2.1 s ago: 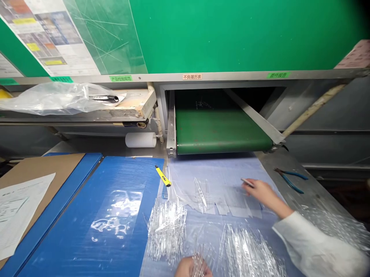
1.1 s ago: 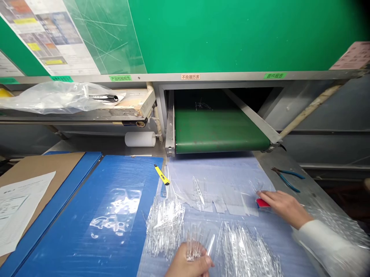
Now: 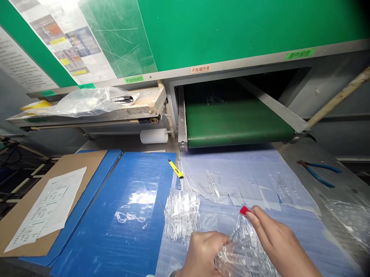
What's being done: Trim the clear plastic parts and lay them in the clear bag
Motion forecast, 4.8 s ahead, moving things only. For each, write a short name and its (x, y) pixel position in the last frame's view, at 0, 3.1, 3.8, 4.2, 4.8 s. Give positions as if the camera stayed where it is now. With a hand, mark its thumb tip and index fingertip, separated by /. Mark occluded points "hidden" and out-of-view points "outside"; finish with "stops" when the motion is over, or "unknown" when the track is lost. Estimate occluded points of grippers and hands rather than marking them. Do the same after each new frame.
red and black sanding block: (245, 211) (253, 204) (256, 217) (242, 209) (241, 216)
bundle of clear plastic parts: (228, 258) (228, 259) (211, 231) (220, 246) (219, 242)
left hand: (234, 260)/(235, 255) outside (234, 236)/(233, 245) (230, 248)/(220, 258) (230, 246)/(217, 256)
right hand: (243, 218)/(251, 231) (240, 198)/(238, 207) (250, 205)/(241, 217) (239, 213)/(246, 227) (240, 214)/(249, 230)

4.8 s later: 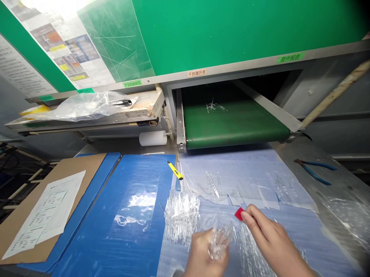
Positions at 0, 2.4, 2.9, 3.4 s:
red and black sanding block: (240, 215) (242, 215) (298, 227) (245, 215)
bundle of clear plastic parts: (219, 242) (211, 248) (226, 228) (231, 242)
clear plastic part: hidden hidden (266, 239) (237, 227)
left hand: (231, 245)/(218, 256) (226, 275)/(225, 256) (247, 241)/(252, 247) (239, 242)/(238, 252)
right hand: (239, 213)/(248, 228) (243, 219)/(241, 225) (271, 224)/(274, 232) (247, 212)/(251, 222)

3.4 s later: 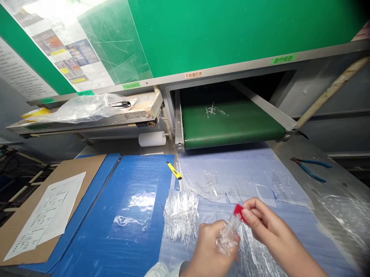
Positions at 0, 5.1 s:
red and black sanding block: (240, 212) (290, 182)
right hand: (242, 209)/(246, 219) (284, 185)/(290, 189)

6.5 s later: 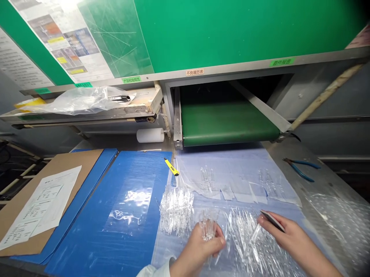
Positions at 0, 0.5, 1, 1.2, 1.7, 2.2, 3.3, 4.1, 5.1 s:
red and black sanding block: (273, 221) (247, 221) (229, 216) (221, 221) (246, 208) (218, 208) (228, 211) (223, 215) (221, 219)
bundle of clear plastic parts: (208, 228) (209, 226) (215, 240) (213, 240) (201, 228) hidden (208, 241) (209, 243) (206, 252)
clear plastic part: (256, 232) (230, 222) hidden hidden hidden hidden hidden hidden hidden
left hand: (229, 241)/(223, 242) (226, 233)/(225, 236) (221, 243)/(213, 249) (220, 241)/(212, 248) (219, 240)/(216, 237) unknown
right hand: (254, 218)/(262, 229) (243, 210)/(237, 214) (230, 218)/(238, 231) (227, 219)/(235, 231) (238, 205)/(245, 211) (220, 210)/(222, 215) (228, 215)/(233, 227) (226, 215)/(234, 225) (222, 222)/(223, 225)

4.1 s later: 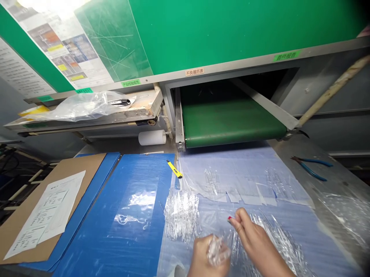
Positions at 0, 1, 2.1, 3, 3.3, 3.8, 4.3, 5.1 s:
red and black sanding block: (230, 219) (228, 222) (243, 220) (286, 218) (280, 227) (269, 226) (245, 225) (236, 223)
bundle of clear plastic parts: (217, 250) (214, 259) (219, 236) (206, 230) (212, 241) (221, 239) (229, 251) (227, 250)
left hand: (231, 251)/(220, 256) outside/(239, 270) (233, 241)/(227, 248) (224, 234)/(220, 235) (229, 248)/(223, 240) (245, 256)/(246, 254) (240, 258)/(233, 262) (235, 259)/(225, 262)
right hand: (234, 219)/(242, 229) (229, 225)/(231, 228) (240, 217)/(248, 229) (270, 216)/(279, 220) (271, 226)/(286, 238) (252, 222)/(250, 231) (245, 224)/(252, 239) (242, 224)/(249, 238)

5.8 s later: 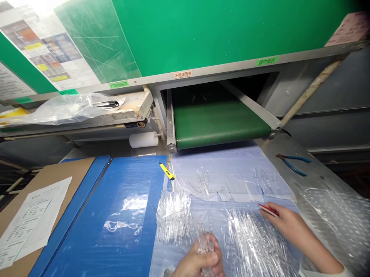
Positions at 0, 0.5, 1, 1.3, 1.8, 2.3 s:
red and black sanding block: (268, 210) (268, 214) (235, 219) (229, 216) (246, 219) (218, 229)
bundle of clear plastic parts: (205, 246) (216, 237) (216, 246) (223, 257) (197, 229) (195, 241)
clear plastic part: hidden (248, 239) (225, 229) hidden hidden hidden
left hand: (217, 259)/(216, 247) (239, 257)/(236, 250) (229, 254)/(219, 254) (223, 263)/(216, 259) (217, 239)/(211, 236) (201, 240)/(202, 227)
right hand: (260, 210)/(270, 219) (247, 211)/(253, 224) (235, 217)/(244, 230) (236, 218)/(245, 233) (234, 216)/(243, 223) (223, 229)/(222, 234)

